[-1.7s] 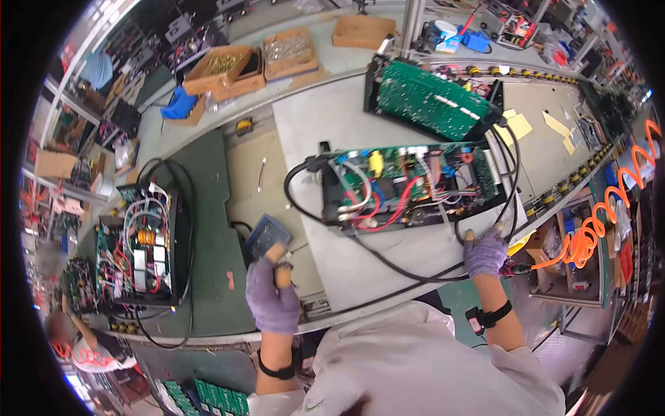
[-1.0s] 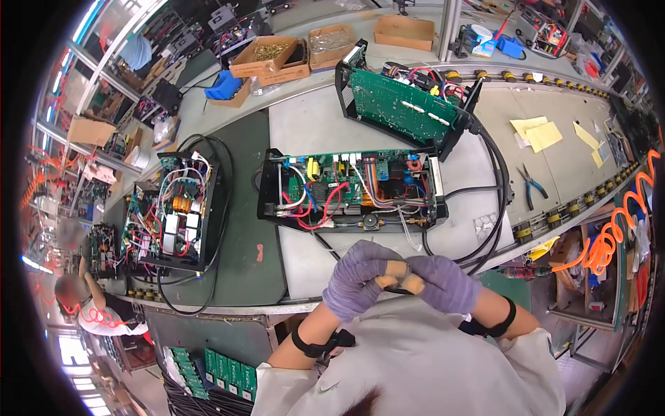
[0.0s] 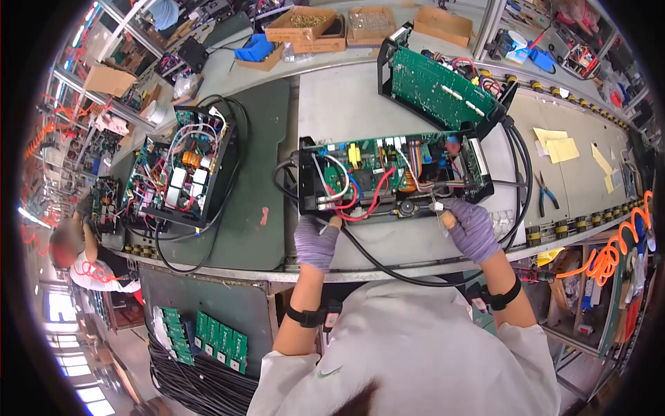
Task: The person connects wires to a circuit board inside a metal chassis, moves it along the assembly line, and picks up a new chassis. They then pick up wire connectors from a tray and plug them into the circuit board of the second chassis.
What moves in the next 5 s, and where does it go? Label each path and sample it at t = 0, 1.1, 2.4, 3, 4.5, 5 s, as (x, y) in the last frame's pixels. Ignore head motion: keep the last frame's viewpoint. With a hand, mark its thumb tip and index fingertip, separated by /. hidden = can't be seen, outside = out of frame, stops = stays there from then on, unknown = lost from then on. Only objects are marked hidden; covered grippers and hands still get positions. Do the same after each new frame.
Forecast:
left hand: (338, 217)/(324, 203) (344, 320)/(345, 316) (369, 238)/(370, 227) (325, 200)/(311, 177) stops
right hand: (441, 219)/(442, 205) (368, 228)/(365, 217) (395, 247)/(390, 229) (393, 159)/(401, 160) (389, 162)/(396, 160) (399, 157)/(402, 140)

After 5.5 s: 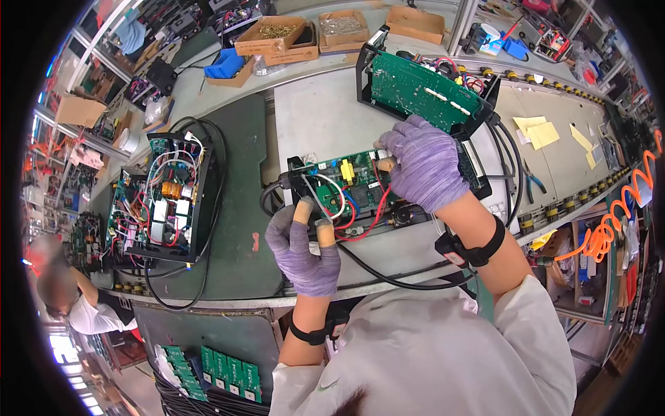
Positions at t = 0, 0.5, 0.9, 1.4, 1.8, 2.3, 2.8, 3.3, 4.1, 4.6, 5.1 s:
left hand: (321, 223)/(304, 200) (403, 246)/(394, 221) (420, 226)/(398, 188) (406, 236)/(402, 211) (398, 223)/(407, 195) (410, 229)/(413, 197) (425, 242)/(412, 187) (420, 242)/(409, 192) (411, 252)/(405, 194) (410, 251)/(402, 205) (403, 247)/(399, 208)
right hand: (388, 162)/(381, 142) (430, 190)/(430, 173) (410, 176)/(410, 160) (410, 180)/(411, 165) (404, 174)/(408, 164) (400, 179)/(407, 168) (400, 179)/(412, 172) (402, 181)/(415, 167) (400, 181)/(423, 176) (403, 202)/(409, 199) (401, 184)/(398, 194)

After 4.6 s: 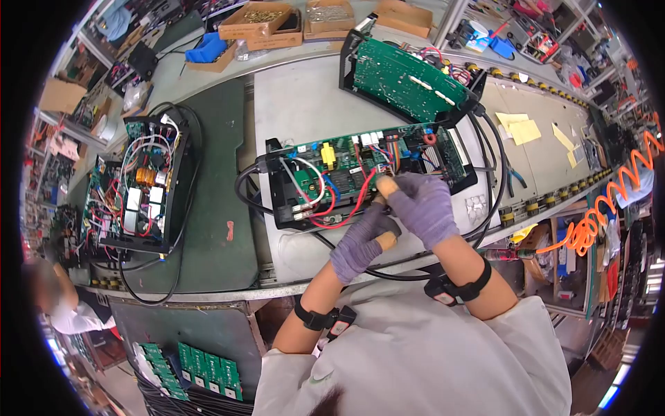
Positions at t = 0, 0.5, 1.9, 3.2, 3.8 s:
open black chassis with circuit board and wiring: (366, 175) (366, 175) (366, 175) (353, 206) (357, 214)
left hand: (392, 239)/(383, 192) (385, 235)/(380, 195) (316, 253)/(298, 244) (297, 266)/(277, 250) (302, 280)/(269, 250)
right hand: (386, 188)/(391, 185) (384, 169)/(380, 180) (443, 223)/(457, 221) (438, 199)/(441, 152) (427, 184)/(424, 160)

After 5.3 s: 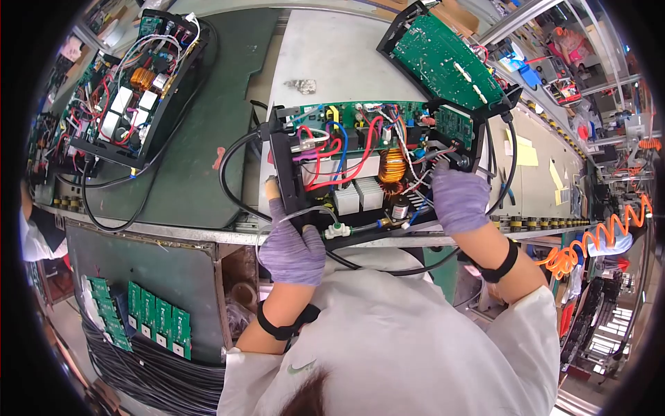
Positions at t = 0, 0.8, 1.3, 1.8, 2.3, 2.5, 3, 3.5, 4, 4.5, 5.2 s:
open black chassis with circuit board and wiring: (371, 168) (368, 162) (366, 145) stops
left hand: (302, 231)/(268, 187) (296, 203)/(267, 164) (299, 169)/(286, 126) (407, 141)/(415, 132) (431, 157)/(417, 139) (407, 144)/(384, 127) (449, 187)/(459, 171) (419, 164)/(423, 150) (406, 167)/(399, 144) (394, 169)/(390, 149) (397, 167)/(391, 153)
right hand: (445, 177)/(447, 168) (434, 162)/(442, 159) (469, 140)/(474, 134) (423, 165)/(415, 148) (458, 143)/(460, 135) (462, 140)/(459, 136) (468, 141)/(463, 136) (468, 146)/(471, 137) (415, 171)/(406, 151) (418, 161)/(409, 137) (426, 166)/(418, 158)

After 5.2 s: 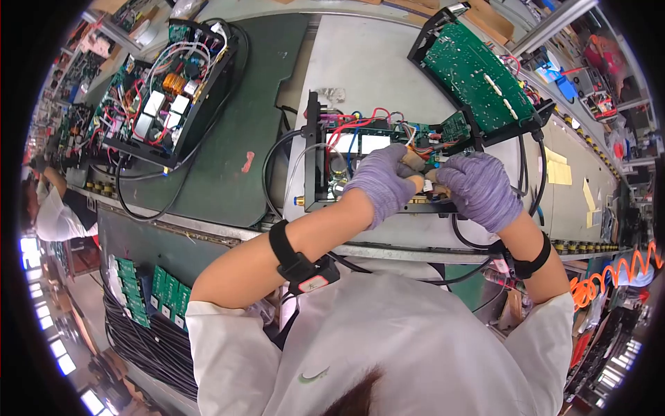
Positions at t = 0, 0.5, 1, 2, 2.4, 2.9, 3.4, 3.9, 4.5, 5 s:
left hand: (417, 184)/(413, 169) (404, 190)/(405, 163) (375, 220)/(371, 193) (369, 215)/(372, 194) (369, 214)/(372, 193) (373, 222)/(378, 190) (417, 165)/(437, 155) (395, 169)/(400, 152) (409, 162)/(404, 146) (428, 171)/(421, 161)
right hand: (445, 186)/(438, 177) (451, 175)/(448, 163) (450, 173)/(449, 160) (449, 162)/(450, 161) (446, 161)/(447, 160) (473, 155)/(467, 147) (487, 159)/(476, 134) (482, 153)/(473, 135) (453, 158)/(456, 147) (473, 159)/(470, 151)

